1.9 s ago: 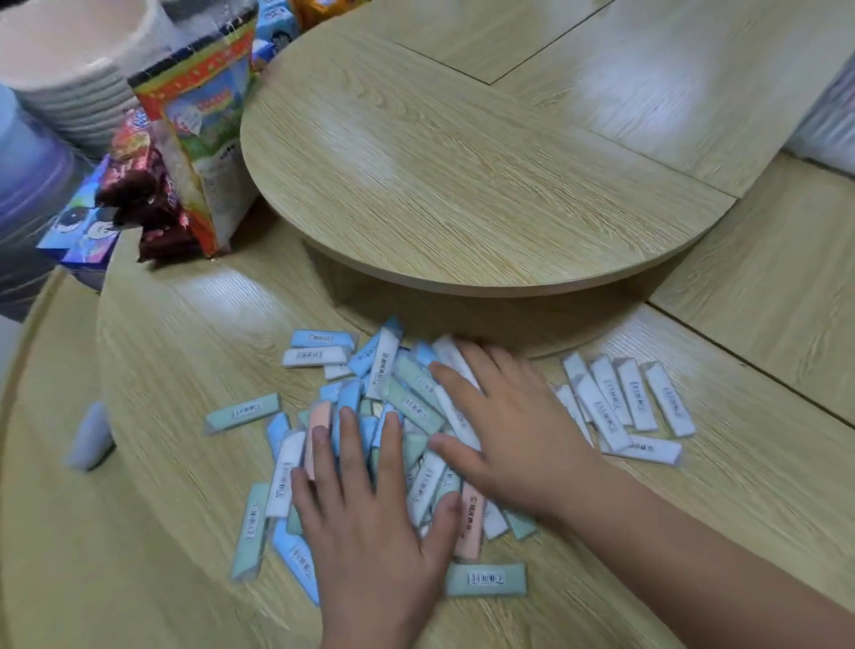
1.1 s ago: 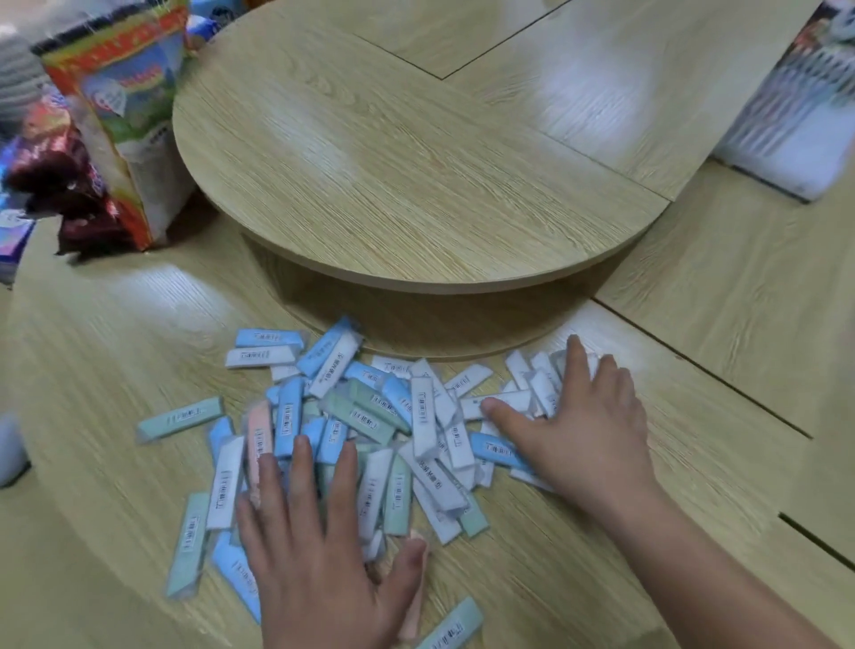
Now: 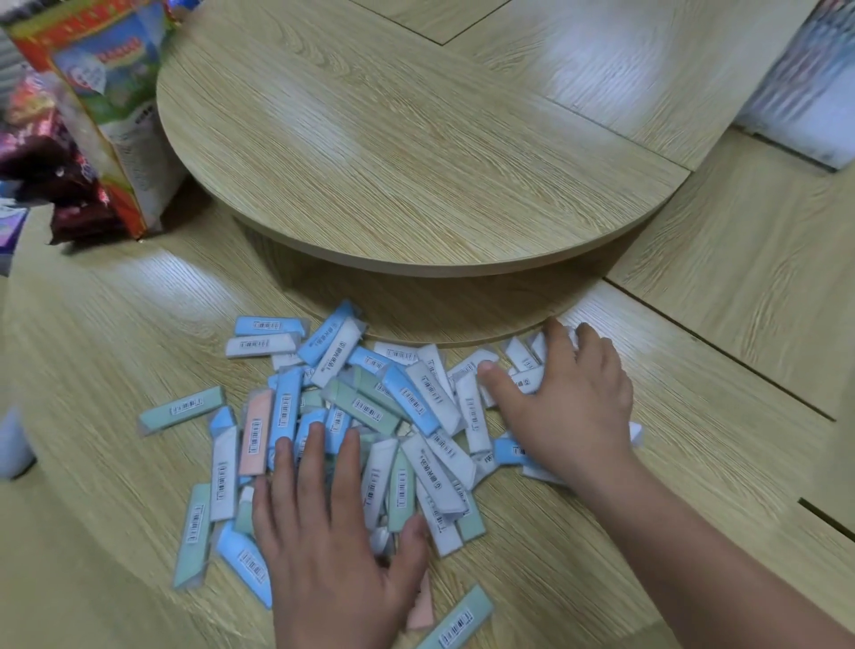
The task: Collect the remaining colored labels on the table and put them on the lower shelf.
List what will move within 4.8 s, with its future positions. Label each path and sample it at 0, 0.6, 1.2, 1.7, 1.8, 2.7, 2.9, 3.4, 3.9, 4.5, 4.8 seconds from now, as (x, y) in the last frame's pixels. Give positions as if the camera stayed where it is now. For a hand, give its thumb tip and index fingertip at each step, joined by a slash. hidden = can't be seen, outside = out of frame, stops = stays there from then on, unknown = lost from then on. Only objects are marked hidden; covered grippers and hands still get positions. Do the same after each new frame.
bunch of colored labels: (417, 428) (421, 433) (414, 429) (413, 426) (422, 424) (434, 414) (431, 414) (442, 407) (457, 398) (438, 371) (428, 363)
left hand: (413, 504)/(346, 429) (408, 508)/(343, 428) (421, 490)/(354, 422) (465, 453)/(333, 377) (474, 444)/(343, 371) (397, 408)/(312, 374) (382, 403)/(316, 373) (400, 405)/(367, 383) (427, 375)/(379, 351) (423, 365)/(393, 331) (417, 371)/(394, 330)
right hand: (485, 360)/(553, 314) (508, 390)/(550, 317) (527, 388)/(537, 334) (527, 390)/(535, 333) (527, 397)/(538, 339) (514, 400)/(533, 342) (515, 397)/(532, 343) (496, 413)/(508, 350) (489, 397)/(504, 330) (459, 371)/(458, 331) (452, 372)/(432, 351)

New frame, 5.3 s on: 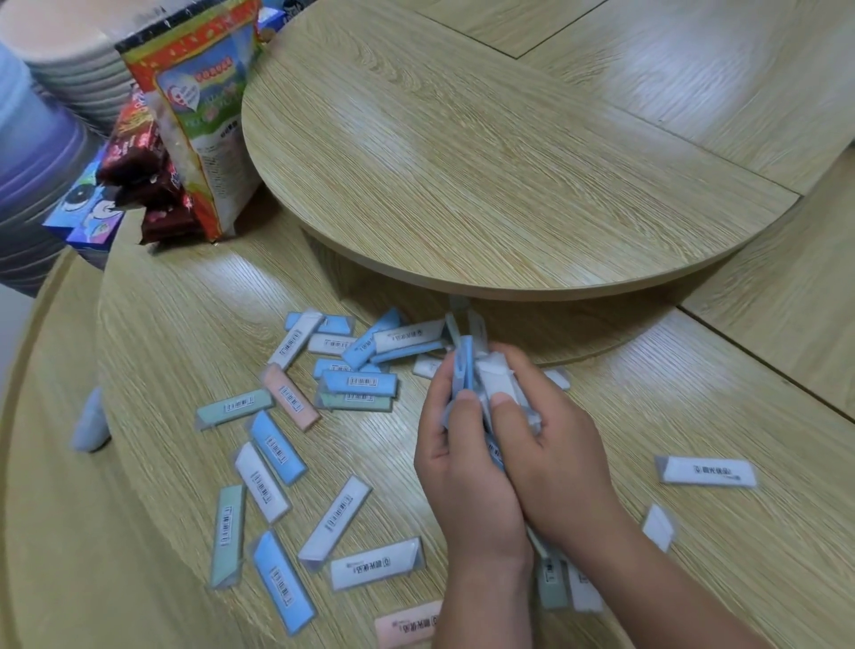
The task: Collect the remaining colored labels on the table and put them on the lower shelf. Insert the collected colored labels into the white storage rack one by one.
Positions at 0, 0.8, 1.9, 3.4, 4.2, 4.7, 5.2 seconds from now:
bunch of colored labels: (481, 381) (476, 401) (775, 384) outside outside outside outside
left hand: (463, 392)/(452, 353) (448, 423)/(451, 375) (834, 406)/(827, 355) outside outside outside outside
right hand: (502, 394)/(475, 357) (493, 429)/(476, 366) outside outside outside outside outside

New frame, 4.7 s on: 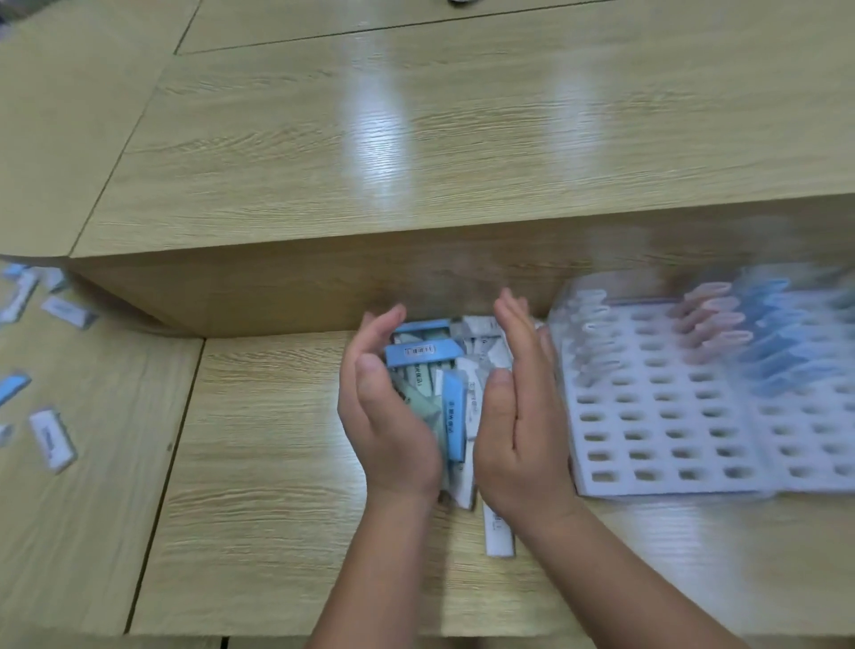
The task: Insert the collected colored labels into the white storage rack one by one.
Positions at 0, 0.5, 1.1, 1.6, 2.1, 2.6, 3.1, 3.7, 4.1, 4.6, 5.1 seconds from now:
white label: (498, 530) (498, 530) (521, 493) (702, 448) (677, 389) (605, 395) (605, 385) stops
green label: hidden (359, 403) (351, 423) (583, 400) (596, 392) (591, 385) outside outside outside outside outside
left hand: (360, 353)/(402, 308) (376, 410)/(364, 385) (363, 417)/(364, 405) (585, 420)/(580, 403) (604, 398)/(570, 371) (595, 402)/(587, 358) outside outside outside (842, 539)/outside (566, 424)/(566, 397)
right hand: (504, 364)/(500, 301) (509, 514)/(527, 458) (486, 540)/(486, 498) (668, 458)/(737, 408) (702, 391)/(706, 366) (611, 401)/(610, 385) outside outside outside outside (695, 429)/(682, 407)

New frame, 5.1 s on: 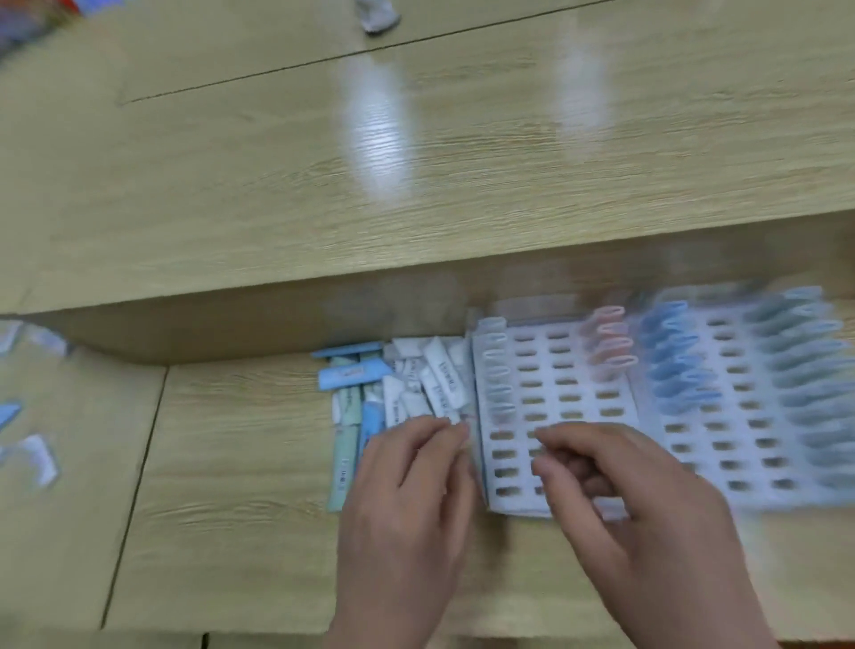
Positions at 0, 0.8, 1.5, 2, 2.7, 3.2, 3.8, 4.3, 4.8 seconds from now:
white label: (414, 421) (403, 406) (515, 428) (502, 432) stops
white label: (395, 401) (355, 392) (462, 436) (480, 441) (507, 457) (501, 450) stops
white label: hidden hidden hidden hidden (385, 449) (385, 449) (371, 488) (572, 507) (539, 471)
green label: (343, 467) (343, 467) (343, 467) (343, 467) (343, 467) (337, 445) (328, 433) (446, 443) (459, 448)
left hand: (451, 452)/(454, 425) (364, 386)/(367, 395) (470, 455)/(465, 437) (485, 455)/(488, 437) (506, 462)/(499, 441) (334, 454)/(310, 420) (327, 447)/(331, 444) (445, 446)/(450, 431) (454, 451)/(467, 437)
right hand: (540, 464)/(534, 442) (405, 413)/(406, 393) (513, 445)/(521, 426) (505, 445)/(499, 435) (529, 446)/(522, 433) (333, 459)/(362, 417) (336, 488)/(358, 472) (556, 509)/(540, 454) (524, 488)/(526, 459)

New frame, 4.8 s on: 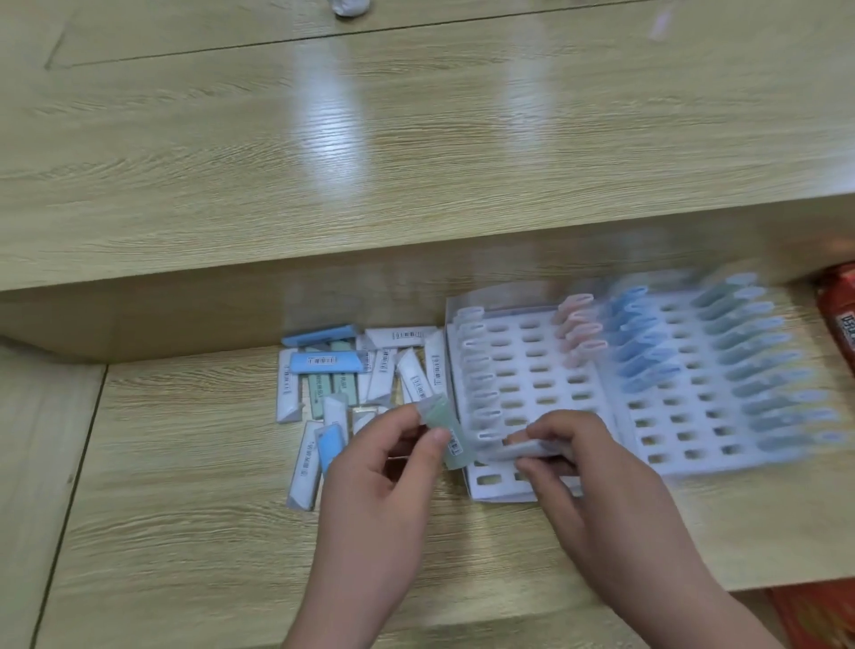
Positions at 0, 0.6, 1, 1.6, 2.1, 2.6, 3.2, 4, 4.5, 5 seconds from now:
white label: (524, 450) (483, 445) (486, 446) stops
green label: (446, 431) (441, 441) (628, 417) outside (785, 261) (725, 284) hidden hidden hidden (706, 290)
white label: hidden hidden hidden hidden hidden hidden hidden (325, 372) (460, 328) (546, 443)
white label: hidden hidden hidden hidden hidden hidden hidden (370, 375) (594, 318) (570, 396)
left hand: (443, 433)/(458, 416) (448, 448)/(448, 427) (619, 448)/(611, 406) (662, 503)/(664, 466) (696, 473)/(679, 472) (671, 490)/(662, 468) (346, 385)/(343, 362) (331, 384)/(325, 384) (448, 331)/(446, 323) (508, 451)/(515, 434)
right hand: (512, 465)/(516, 436) (506, 468)/(483, 417) (619, 445)/(623, 427) outside (774, 272)/(778, 248) (734, 286)/(718, 282) (411, 374)/(398, 341) (337, 388)/(361, 365) (600, 309)/(582, 300) (583, 401)/(574, 372)

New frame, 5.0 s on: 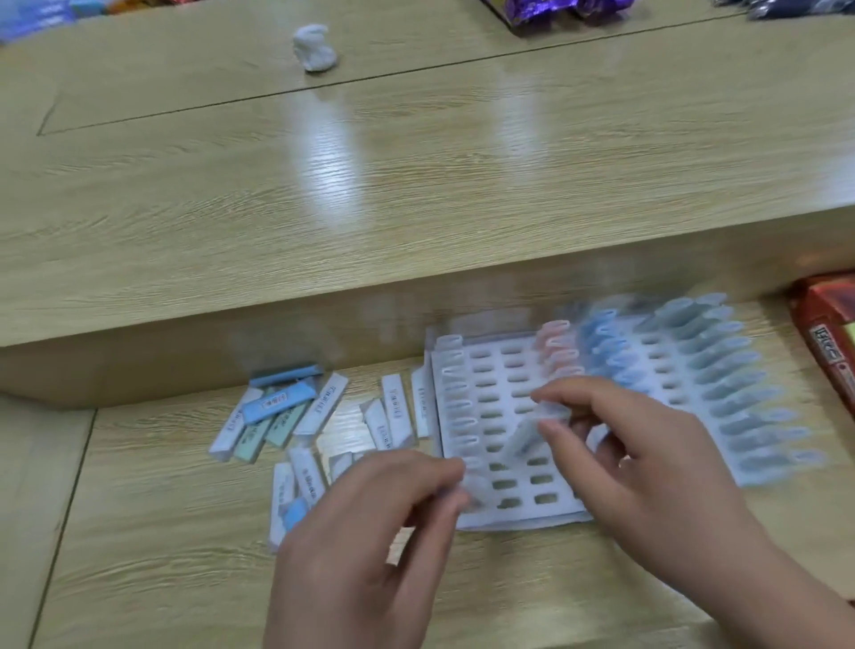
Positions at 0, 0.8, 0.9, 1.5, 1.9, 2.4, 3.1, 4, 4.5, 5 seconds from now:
white label: (532, 428) (519, 351) (508, 340) (484, 342) stops
white label: (235, 423) (235, 423) (235, 423) (235, 423) (235, 423) (257, 414) (307, 379) (481, 361) (492, 366) (488, 372)
white label: (321, 407) (321, 407) (321, 407) (321, 407) (321, 407) (317, 428) (473, 306) (490, 340) (487, 343) (486, 355)
left hand: (462, 490)/(470, 472) (494, 522)/(496, 500) (464, 484)/(465, 445) (460, 387)/(453, 335) (327, 403)/(324, 373) (234, 433)/(224, 420) (281, 387)/(275, 374) (481, 366)/(479, 365) (484, 372)/(480, 383) (418, 400)/(427, 385)
right hand: (545, 432)/(533, 404) (528, 356)/(523, 336) (522, 341)/(516, 320) (502, 335)/(497, 324) (471, 358)/(466, 332) (322, 416)/(312, 397) (487, 303)/(476, 272) (502, 345)/(496, 340) (493, 350)/(495, 346) (513, 357)/(519, 344)

